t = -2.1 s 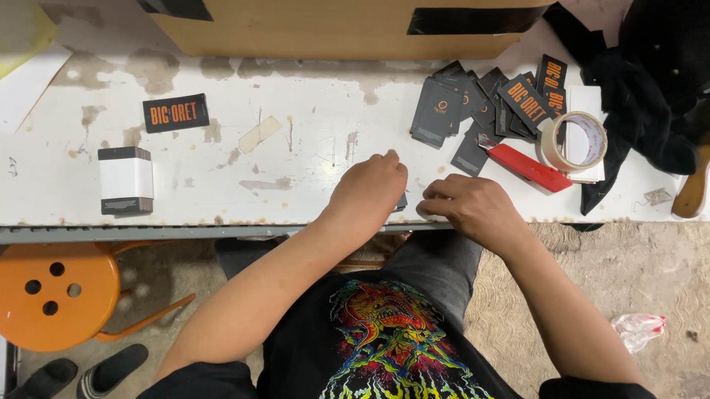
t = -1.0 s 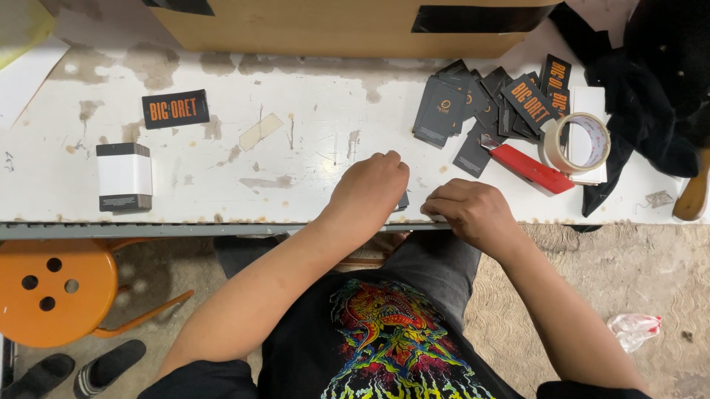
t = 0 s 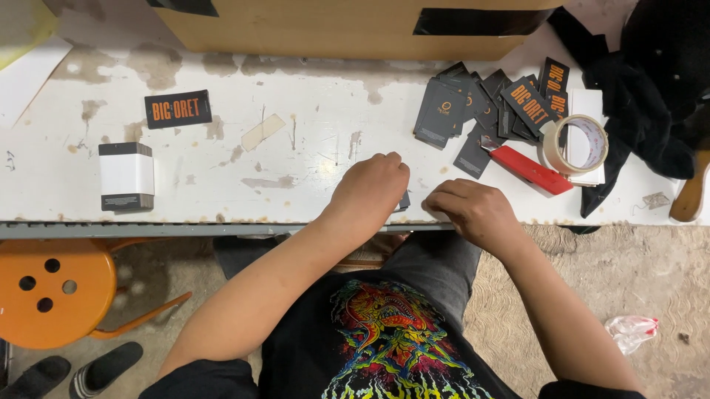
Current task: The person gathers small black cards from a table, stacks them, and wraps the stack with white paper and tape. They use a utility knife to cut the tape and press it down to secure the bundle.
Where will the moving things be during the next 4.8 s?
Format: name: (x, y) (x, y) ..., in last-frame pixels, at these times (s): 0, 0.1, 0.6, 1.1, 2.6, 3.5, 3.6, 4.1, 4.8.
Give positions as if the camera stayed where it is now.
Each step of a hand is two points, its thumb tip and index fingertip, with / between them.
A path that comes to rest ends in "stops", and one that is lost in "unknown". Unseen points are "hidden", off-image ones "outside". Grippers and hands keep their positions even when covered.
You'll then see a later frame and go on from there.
stack of black cards with white paper band: (401, 197) (400, 197) (400, 197) (400, 198) (381, 192) (372, 186) stops
left hand: (380, 188)/(387, 186) (382, 190)/(387, 187) (383, 189)/(387, 186) (381, 189)/(387, 188) (373, 194)/(379, 166) (368, 202)/(373, 188) stops
right hand: (430, 206)/(430, 209) (428, 206)/(429, 210) (428, 208)/(428, 212) (429, 210)/(431, 215) (382, 199)/(428, 138) (381, 195)/(411, 143) (381, 195)/(408, 145) (387, 196)/(390, 190) (381, 190)/(383, 190)

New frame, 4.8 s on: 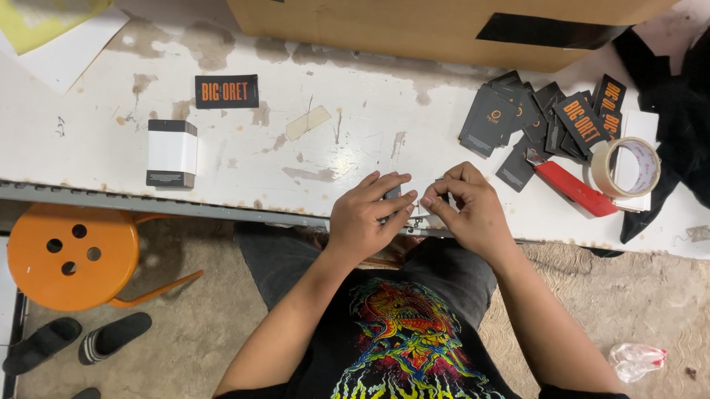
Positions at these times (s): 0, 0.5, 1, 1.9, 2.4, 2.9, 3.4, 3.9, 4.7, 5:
stack of black cards with white paper band: (415, 194) (414, 193) (418, 198) (419, 197) (419, 196) (420, 197) (419, 204) (424, 201) (433, 203) (433, 200)
left hand: (410, 205)/(417, 196) (409, 206)/(417, 196) (409, 206)/(418, 196) (408, 206)/(418, 196) (411, 206)/(419, 195) (410, 206)/(419, 197) (418, 216)/(420, 190) (419, 224)/(417, 159) (435, 224)/(427, 178) (434, 226)/(428, 176)
right hand: (426, 198)/(427, 198) (423, 203)/(426, 198) (423, 200)/(433, 181) (434, 201)/(433, 182) (422, 212)/(432, 183) (437, 206)/(432, 184) (440, 188)/(431, 180) (442, 220)/(449, 160) (418, 227)/(437, 156) (413, 233)/(451, 140)

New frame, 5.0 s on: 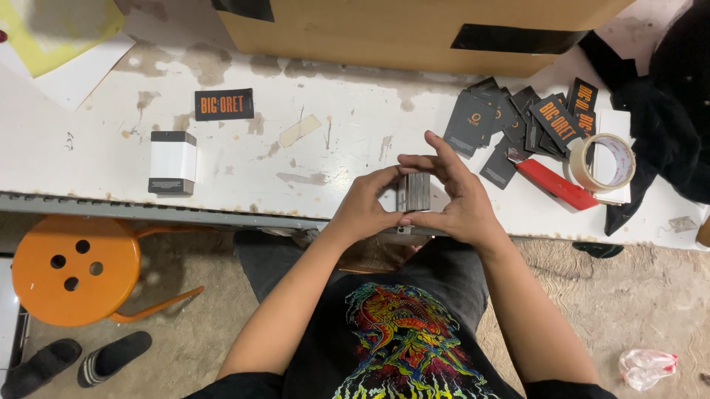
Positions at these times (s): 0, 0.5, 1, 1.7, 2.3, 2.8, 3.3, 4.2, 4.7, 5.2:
stack of black cards with white paper band: (416, 193) (414, 194) (423, 189) (410, 181) (427, 178) (427, 177) (444, 180) (440, 180) (432, 181) (422, 173)
left hand: (419, 219)/(412, 173) (422, 220)/(416, 177) (422, 243)/(391, 139) (407, 194)/(398, 168) (411, 161)/(424, 153) (406, 163)/(423, 141) (416, 172)/(423, 152) (424, 168)/(442, 150) (424, 169)/(444, 148) (402, 150)/(427, 148)
right hand: (397, 224)/(427, 134) (414, 240)/(426, 141) (405, 204)/(425, 162) (415, 201)/(406, 145) (456, 161)/(440, 148) (455, 164)/(441, 138) (446, 193)/(475, 146) (490, 188)/(431, 158) (463, 167)/(419, 151) (424, 193)/(440, 147)

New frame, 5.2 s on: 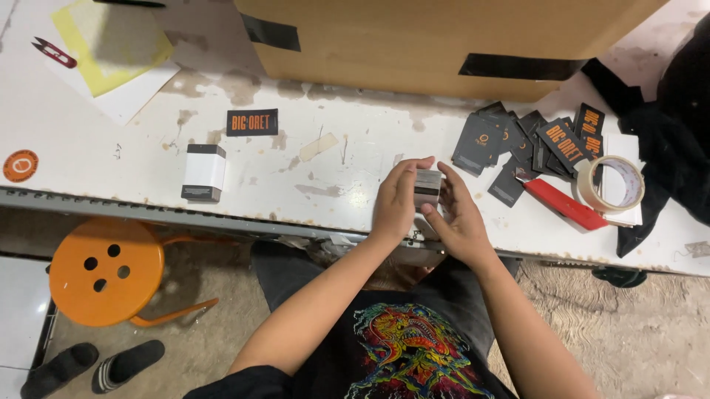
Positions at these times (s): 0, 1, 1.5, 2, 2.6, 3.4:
stack of black cards with white paper band: (427, 187) (364, 216) (363, 216) (355, 216) (336, 200) (218, 180)
left hand: (409, 165)/(432, 163) (374, 217)/(380, 203) (371, 219)/(379, 200) (360, 226)/(374, 200) (359, 215)/(329, 186) (210, 204)/(156, 184)
right hand: (429, 206)/(445, 164) (360, 257)/(375, 156) (357, 255)/(374, 150) (349, 257)/(369, 151) (338, 234)/(346, 150) (227, 212)/(217, 133)

